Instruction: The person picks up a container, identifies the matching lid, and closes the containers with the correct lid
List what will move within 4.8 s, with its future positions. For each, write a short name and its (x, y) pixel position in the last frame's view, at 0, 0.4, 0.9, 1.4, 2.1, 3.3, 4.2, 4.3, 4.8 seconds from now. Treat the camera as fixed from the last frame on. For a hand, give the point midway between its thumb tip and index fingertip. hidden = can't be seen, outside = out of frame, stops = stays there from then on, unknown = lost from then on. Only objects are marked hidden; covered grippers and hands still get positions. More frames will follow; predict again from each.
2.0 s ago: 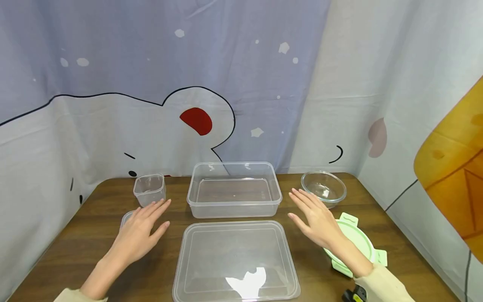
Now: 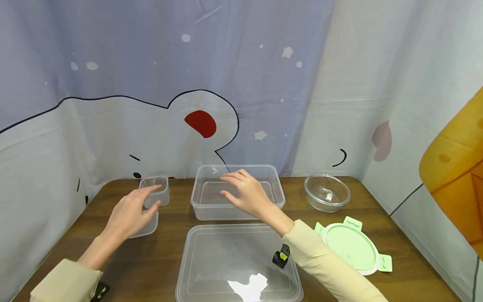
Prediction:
left hand: (162, 194) (158, 196) (155, 198) (150, 198) (144, 192) (136, 181) (140, 189) stops
right hand: (221, 184) (209, 183) (194, 185) (184, 186) (170, 185) (161, 189) (152, 205) (152, 207) (150, 213)

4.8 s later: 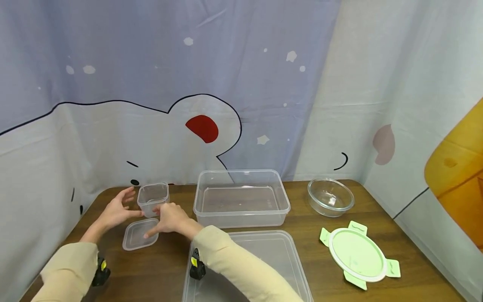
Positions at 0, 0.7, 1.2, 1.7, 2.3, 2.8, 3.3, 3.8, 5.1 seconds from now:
small clear square container: (153, 199) (154, 200) (154, 200) (153, 203) (151, 207) (150, 208) (150, 210) (151, 213) (155, 222)
small clear square lid: (140, 234) (140, 234) (141, 235) (146, 240) (152, 243) (153, 244) (157, 245) (159, 245) (158, 199)
left hand: (141, 199) (148, 199) (149, 197) (149, 200) (145, 206) (144, 207) (145, 210) (147, 213) (150, 217)
right hand: (150, 222) (149, 225) (152, 230) (156, 233) (161, 237) (162, 232) (165, 223) (165, 223) (171, 187)

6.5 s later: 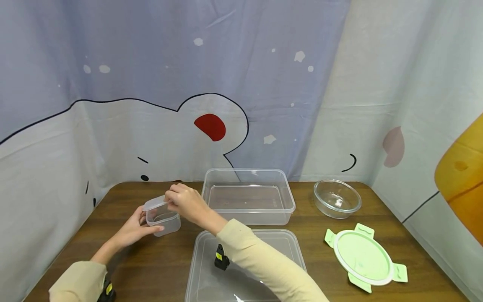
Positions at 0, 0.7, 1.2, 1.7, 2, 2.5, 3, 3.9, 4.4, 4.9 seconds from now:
right hand: (170, 201) (172, 207) (170, 213) (161, 206) (159, 207) (158, 208) (159, 209) (162, 210) (158, 211) (153, 212)

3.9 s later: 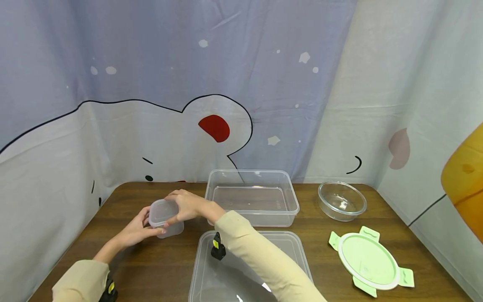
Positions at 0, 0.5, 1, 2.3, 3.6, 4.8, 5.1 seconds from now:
right hand: (166, 210) (162, 211) (157, 212) stops

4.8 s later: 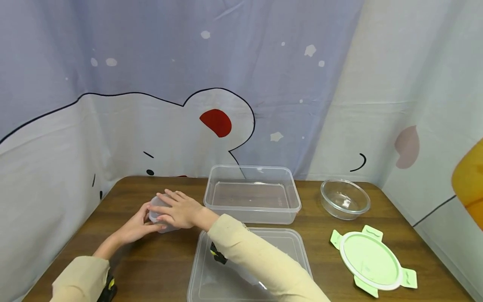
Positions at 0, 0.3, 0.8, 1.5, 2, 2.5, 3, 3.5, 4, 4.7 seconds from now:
left hand: (162, 211) (163, 210) (163, 210) (159, 209) (153, 210) (149, 223) (172, 226) (190, 209) (204, 195) (207, 196)

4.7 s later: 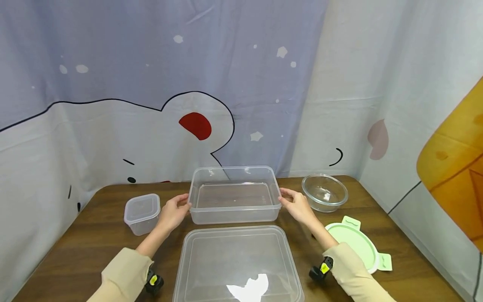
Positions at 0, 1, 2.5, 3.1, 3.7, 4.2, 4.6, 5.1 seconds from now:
left hand: (190, 199) (189, 202) (180, 229) (177, 241) (177, 247) (180, 249) (182, 253) (182, 255)
right hand: (279, 192) (279, 195) (288, 223) (293, 237) (295, 243) (290, 244) stops

